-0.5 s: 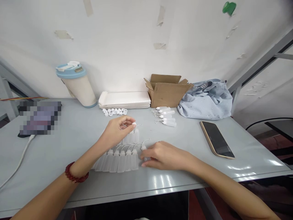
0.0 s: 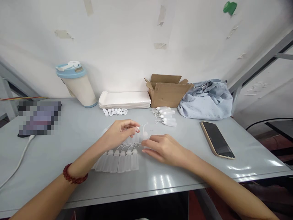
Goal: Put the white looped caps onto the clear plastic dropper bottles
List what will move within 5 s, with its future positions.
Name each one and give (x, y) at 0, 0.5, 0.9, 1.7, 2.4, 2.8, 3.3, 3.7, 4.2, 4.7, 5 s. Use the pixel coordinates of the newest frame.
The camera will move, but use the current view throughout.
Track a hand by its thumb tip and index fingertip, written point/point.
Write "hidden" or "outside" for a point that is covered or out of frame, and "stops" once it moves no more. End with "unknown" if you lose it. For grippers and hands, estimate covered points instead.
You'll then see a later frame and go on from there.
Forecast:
clear plastic dropper bottle: (145, 137) (143, 141) (143, 139) (148, 133) (149, 131) (150, 131) (148, 131) (149, 130) stops
white looped cap: (137, 129) (141, 133) (141, 133) (141, 131) (142, 130) (142, 130) (140, 130) (141, 130) (142, 131) stops
left hand: (140, 128)/(140, 129) (142, 133)/(144, 133) (141, 132)/(143, 133) (144, 132)/(144, 134) (143, 128)/(142, 137) (144, 133)/(144, 135) (143, 129)/(140, 139) (144, 129)/(144, 136) (145, 132)/(141, 143) (144, 134)/(144, 136) (145, 132)/(141, 144)
right hand: (145, 150)/(145, 148) (147, 156)/(142, 156) (150, 150)/(144, 153) (155, 127)/(150, 131) (152, 125)/(153, 130) (153, 124)/(153, 129) (150, 133)/(150, 130) (152, 131)/(150, 129) (153, 130)/(150, 131) (153, 127)/(151, 133) (152, 131)/(149, 130)

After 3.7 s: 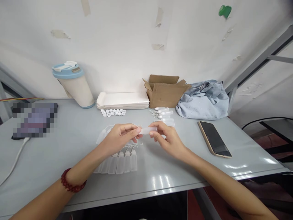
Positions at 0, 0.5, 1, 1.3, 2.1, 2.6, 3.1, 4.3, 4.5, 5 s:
clear plastic dropper bottle: (148, 131) (149, 130) (147, 132) (149, 131) (149, 136) (150, 136) (165, 110) (162, 109) stops
white looped cap: (140, 131) (140, 132) (141, 132) (141, 133) (142, 137) (144, 138) (160, 109) (156, 110) stops
left hand: (142, 129)/(143, 137) (143, 132)/(140, 144) (143, 135)/(142, 137) (143, 133)/(140, 145) (144, 139)/(142, 145) (144, 141)/(144, 143) (123, 120)/(124, 119) (120, 119)/(122, 120) (122, 119)/(123, 119) (122, 119)/(124, 117)
right hand: (150, 132)/(149, 130) (151, 130)/(148, 132) (152, 128)/(150, 134) (151, 132)/(147, 130) (150, 131)/(150, 139) (149, 131)/(160, 139) (167, 110)/(164, 107) (170, 108)/(170, 106) (169, 108)/(169, 107) (144, 145)/(140, 141)

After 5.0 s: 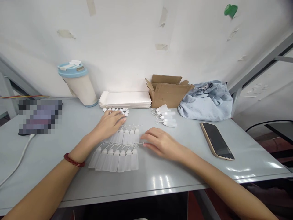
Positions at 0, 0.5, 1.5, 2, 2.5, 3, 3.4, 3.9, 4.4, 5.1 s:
clear plastic dropper bottle: (137, 136) (137, 134) (146, 130) (144, 127) (142, 133) (142, 136) stops
white looped cap: hidden hidden (120, 118) (134, 123) (139, 125) (140, 128) (140, 127) (141, 128) (140, 128) (138, 129)
left hand: (125, 118)/(126, 116) (127, 118)/(127, 121) (121, 120)/(123, 122) (136, 124)/(134, 122) (139, 127)/(139, 124) (141, 131)/(139, 129) (140, 131)/(140, 126) (142, 128)/(142, 128) (141, 128)/(143, 123) (140, 129)/(142, 122)
right hand: (145, 144)/(141, 140) (139, 155)/(136, 138) (146, 138)/(145, 136) (146, 138)/(143, 137) (145, 144)/(142, 145) (144, 147)/(143, 146) (143, 147)/(148, 145) (145, 147)/(150, 143) (146, 145)/(150, 142) (146, 145)/(151, 142)

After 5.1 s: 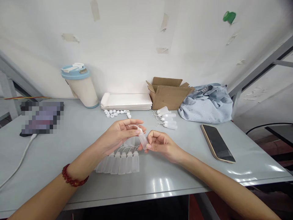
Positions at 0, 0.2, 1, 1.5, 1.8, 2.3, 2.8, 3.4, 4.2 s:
clear plastic dropper bottle: (143, 141) (144, 140) (149, 135) (150, 135) (150, 135) (152, 133) (153, 134) (151, 136) (167, 111)
white looped cap: (140, 131) (141, 130) (142, 135) (144, 136) (145, 136) (143, 134) (144, 135) (145, 137) (160, 112)
left hand: (142, 131)/(143, 124) (142, 130)/(141, 131) (146, 132)/(146, 145) (147, 140)/(147, 140) (147, 136)/(147, 143) (146, 132)/(142, 146) (148, 136)/(145, 144) (145, 139)/(143, 143) (131, 124)/(132, 120)
right hand: (148, 147)/(152, 145) (147, 146)/(153, 144) (155, 132)/(155, 135) (154, 131)/(155, 134) (154, 131)/(155, 134) (150, 138)/(149, 132) (154, 134)/(150, 135) (153, 130)/(157, 139) (170, 113)/(168, 111)

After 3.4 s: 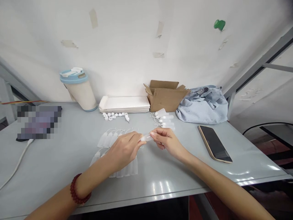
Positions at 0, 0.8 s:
clear plastic dropper bottle: (148, 137) (164, 113)
white looped cap: (143, 139) (158, 114)
left hand: (143, 141)/(141, 145) (130, 127)/(130, 123)
right hand: (150, 132)/(155, 140) (168, 115)/(166, 113)

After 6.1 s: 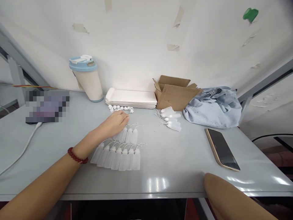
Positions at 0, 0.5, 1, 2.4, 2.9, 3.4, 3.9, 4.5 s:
clear plastic dropper bottle: (136, 160) (136, 160) (136, 160) (138, 159) (144, 150) (149, 135) stops
white looped cap: hidden hidden hidden (137, 123) (139, 124) (140, 125) (143, 126) (143, 128)
left hand: (129, 117)/(124, 125) (128, 118)/(126, 125) (123, 119)/(128, 119) (140, 125)/(139, 123) (142, 127)/(140, 124) (142, 125)/(141, 124) (146, 128)/(144, 126) (146, 128)/(143, 126)

